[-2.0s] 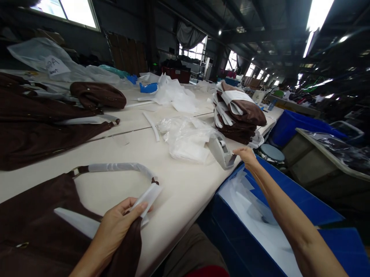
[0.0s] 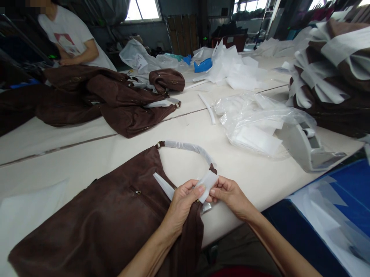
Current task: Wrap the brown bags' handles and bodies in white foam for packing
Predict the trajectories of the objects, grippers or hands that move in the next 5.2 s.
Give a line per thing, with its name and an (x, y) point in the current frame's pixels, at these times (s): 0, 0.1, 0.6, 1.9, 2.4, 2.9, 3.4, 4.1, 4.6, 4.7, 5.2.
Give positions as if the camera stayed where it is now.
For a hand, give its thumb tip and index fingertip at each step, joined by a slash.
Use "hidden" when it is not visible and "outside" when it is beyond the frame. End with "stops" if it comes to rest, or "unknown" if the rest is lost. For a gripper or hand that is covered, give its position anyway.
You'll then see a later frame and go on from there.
brown shoulder bag: (110, 219) (109, 218) (106, 226) (133, 223) (135, 206) (155, 222) (135, 244) (145, 266) (145, 260) (144, 260) (141, 257)
small white foam wrap: (207, 185) (206, 185) (210, 186) (220, 184) (214, 181) (221, 185) (228, 190) hidden hidden hidden hidden
small white foam wrap: hidden hidden hidden hidden hidden hidden hidden (188, 179) (168, 165) (166, 169) (167, 163)
left hand: (205, 186)/(206, 191) (206, 186)/(207, 188) (206, 186)/(207, 180) (151, 147)/(150, 144) (140, 156)/(149, 162) (175, 170)/(176, 164) (172, 168)/(175, 164) (163, 173)/(163, 175) (164, 171)/(161, 175) (162, 171)/(164, 171) (162, 172)/(166, 167)
right hand: (210, 191)/(210, 193) (208, 189)/(209, 188) (203, 188)/(208, 186) (177, 215)/(169, 197) (168, 215)/(167, 190) (223, 174)/(216, 170) (265, 142)/(272, 136) (187, 173)/(190, 168) (174, 160)/(175, 153) (171, 162)/(173, 156) (186, 170)/(183, 152)

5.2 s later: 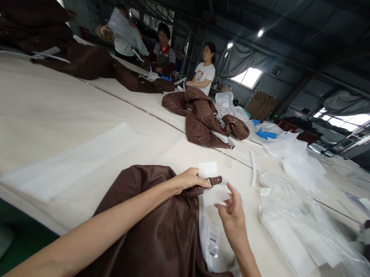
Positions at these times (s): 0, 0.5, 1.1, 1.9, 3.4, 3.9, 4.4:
brown shoulder bag: (156, 231) (155, 225) (162, 211) (163, 207) hidden hidden (187, 216)
small white foam wrap: hidden hidden (243, 264) (244, 260) hidden hidden (250, 268)
small white foam wrap: (213, 183) (211, 179) (211, 183) (213, 192) hidden hidden (210, 186)
right hand: (220, 202)/(226, 186) (216, 188)/(216, 190) (215, 187)/(219, 186) (218, 194)/(210, 192) outside outside outside

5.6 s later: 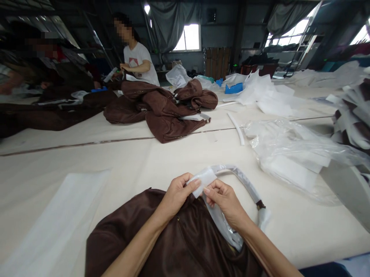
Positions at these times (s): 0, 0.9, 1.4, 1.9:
brown shoulder bag: (168, 242) (173, 226) (169, 268) (167, 274)
small white foam wrap: (264, 219) (257, 212) (268, 224) (268, 226)
small white foam wrap: (202, 182) (203, 184) (203, 178) (202, 163)
left hand: (201, 181)/(195, 190) (204, 184)/(206, 175) (204, 179)/(203, 174) (175, 190)/(170, 183)
right hand: (205, 189)/(209, 196) (198, 185)/(201, 191) (223, 192)/(226, 205) unknown

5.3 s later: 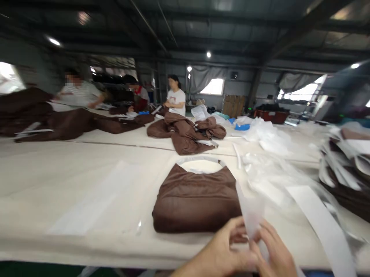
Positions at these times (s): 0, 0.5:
long white foam strip: (253, 215) (255, 236)
left hand: (257, 257)/(252, 225) (238, 212)/(236, 210)
right hand: (246, 231)/(245, 230) (309, 267)/(313, 251)

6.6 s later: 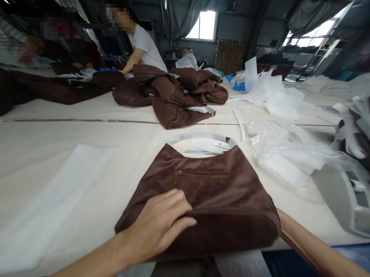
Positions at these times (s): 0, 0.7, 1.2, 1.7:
brown shoulder bag: (199, 200) (208, 186) (203, 184) (200, 178)
long white foam strip: hidden (213, 273) (201, 260) (201, 260)
left hand: (191, 220)/(189, 219) (211, 199)/(205, 195) (180, 215)/(185, 181) (184, 190)/(184, 190)

